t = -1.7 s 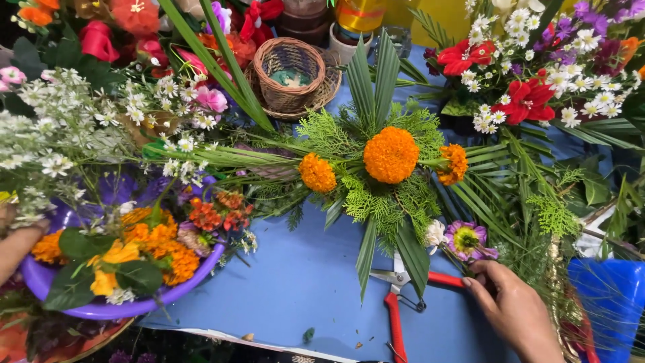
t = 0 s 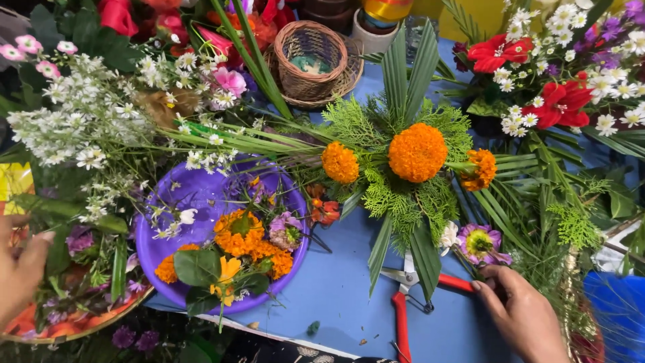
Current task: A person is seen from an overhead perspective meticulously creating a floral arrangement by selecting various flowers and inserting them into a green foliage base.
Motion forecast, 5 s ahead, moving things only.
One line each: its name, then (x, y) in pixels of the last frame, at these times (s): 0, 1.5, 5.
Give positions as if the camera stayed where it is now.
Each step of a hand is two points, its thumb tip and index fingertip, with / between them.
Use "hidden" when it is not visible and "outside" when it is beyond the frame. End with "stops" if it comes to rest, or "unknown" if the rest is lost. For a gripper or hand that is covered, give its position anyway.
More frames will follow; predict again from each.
small bunch of pink flowers: (81, 242) (87, 222) (452, 283)
left hand: (52, 235)/(29, 220) (70, 229)/(65, 195) outside/(229, 353)
right hand: (476, 288)/(484, 275) (477, 287)/(485, 276) (460, 301)/(462, 274)

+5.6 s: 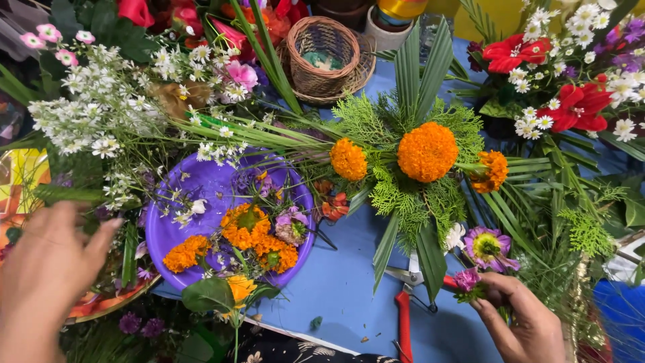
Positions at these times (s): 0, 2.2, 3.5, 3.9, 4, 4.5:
small bunch of pink flowers: (469, 283) (462, 276) (461, 268) (464, 265) (464, 261) (439, 249)
small pale pink flower: hidden hidden hidden hidden (222, 200) (387, 241)
right hand: (476, 304)/(482, 278) (470, 293)/(476, 269) (468, 284)/(471, 262) (470, 283)/(475, 261) (472, 281)/(477, 257) (429, 270)/(442, 230)

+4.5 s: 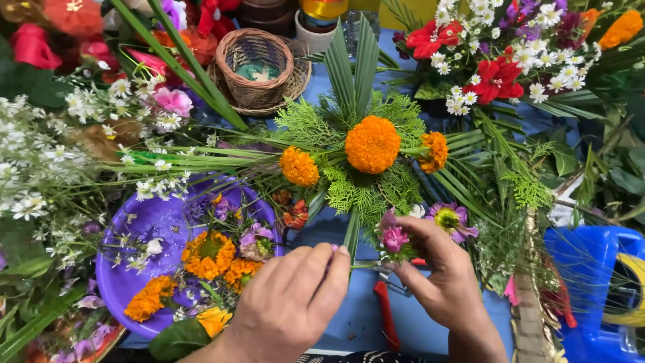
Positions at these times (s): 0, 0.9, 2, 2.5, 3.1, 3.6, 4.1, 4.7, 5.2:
small bunch of pink flowers: (395, 241) (417, 252) (448, 212) (448, 214) (454, 215) (456, 214) (450, 215) (449, 220) (445, 219)
small pale pink flower: (336, 249) (383, 248) (422, 198) (421, 200) (427, 199) (427, 198) (419, 201) (418, 215) (412, 213)
violet flower: hidden hidden hidden hidden hidden hidden (140, 218) (349, 223) (319, 221)
left hand: (338, 273)/(343, 251) (57, 266)/(34, 260) outside unknown
right hand: (390, 263)/(394, 222) (420, 257)/(419, 242) (436, 220)/(441, 208) (435, 220)/(440, 207) (443, 223)/(449, 210) (445, 220)/(450, 207) (441, 222)/(447, 208) (445, 235)/(446, 222) (442, 233)/(440, 221)

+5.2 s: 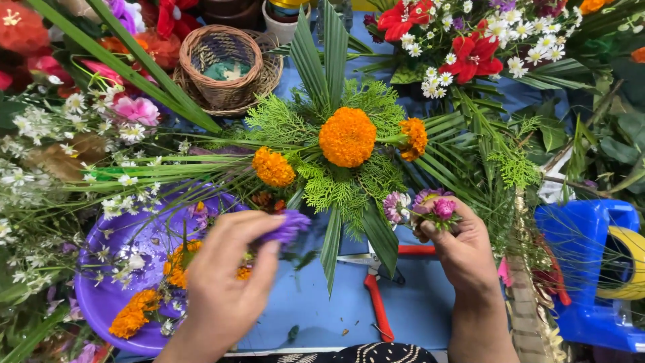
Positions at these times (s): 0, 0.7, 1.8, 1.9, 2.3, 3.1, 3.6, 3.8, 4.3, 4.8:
violet flower: (287, 227) (145, 250) hidden hidden hidden hidden hidden hidden hidden hidden
wilted lilac flower: (227, 250) (227, 250) (227, 250) (227, 250) (227, 249) (201, 234) stops
left hand: (271, 241)/(279, 222) (123, 268)/(121, 251) (216, 277)/(208, 254) (211, 277)/(202, 257) (220, 268)/(211, 253) outside outside outside outside (45, 329)/outside
right hand: (425, 224)/(423, 211) (436, 218)/(438, 202) stops

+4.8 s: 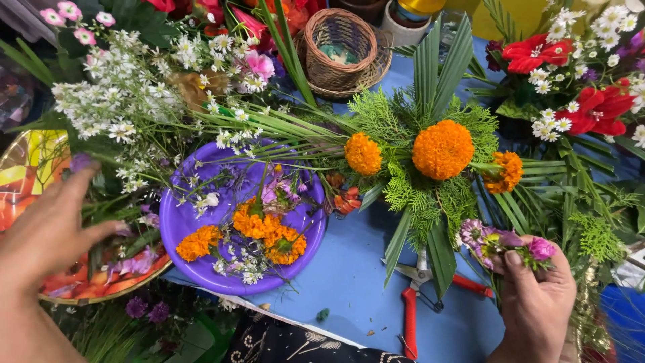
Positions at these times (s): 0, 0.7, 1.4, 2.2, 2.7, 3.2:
left hand: (126, 230)/(97, 164) (97, 218)/(49, 166) (136, 250)/(90, 199) (115, 246)/(118, 229) (143, 215)/(132, 211) (149, 216)/(124, 200)

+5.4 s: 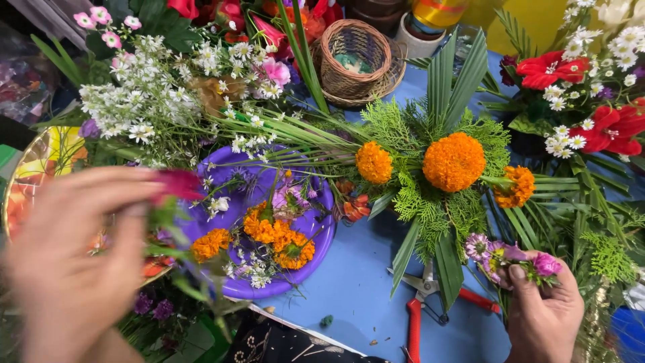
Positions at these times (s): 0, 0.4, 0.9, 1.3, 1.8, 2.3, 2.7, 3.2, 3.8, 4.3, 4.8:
purple plastic bowl: (254, 220) (254, 220) (254, 220) (254, 220) (254, 220) (254, 220) (254, 220) (254, 220) (254, 220) (254, 223) (228, 227)
dark red flower with stem: (176, 188) (260, 175) stops
bunch of green leaves and stems: (109, 184) (109, 184) (109, 184) (103, 152) (74, 142) (70, 147) (79, 171) stops
left hand: (132, 195)/(147, 185) (129, 181)/(126, 179) (152, 197)/(127, 181) (129, 179)/(90, 134) (93, 170)/(42, 152) (112, 182)/(59, 160) (179, 198)/(148, 191) (164, 190)/(137, 151) (79, 200)/(74, 202) (199, 222)/(193, 226) (164, 203)/(171, 214)

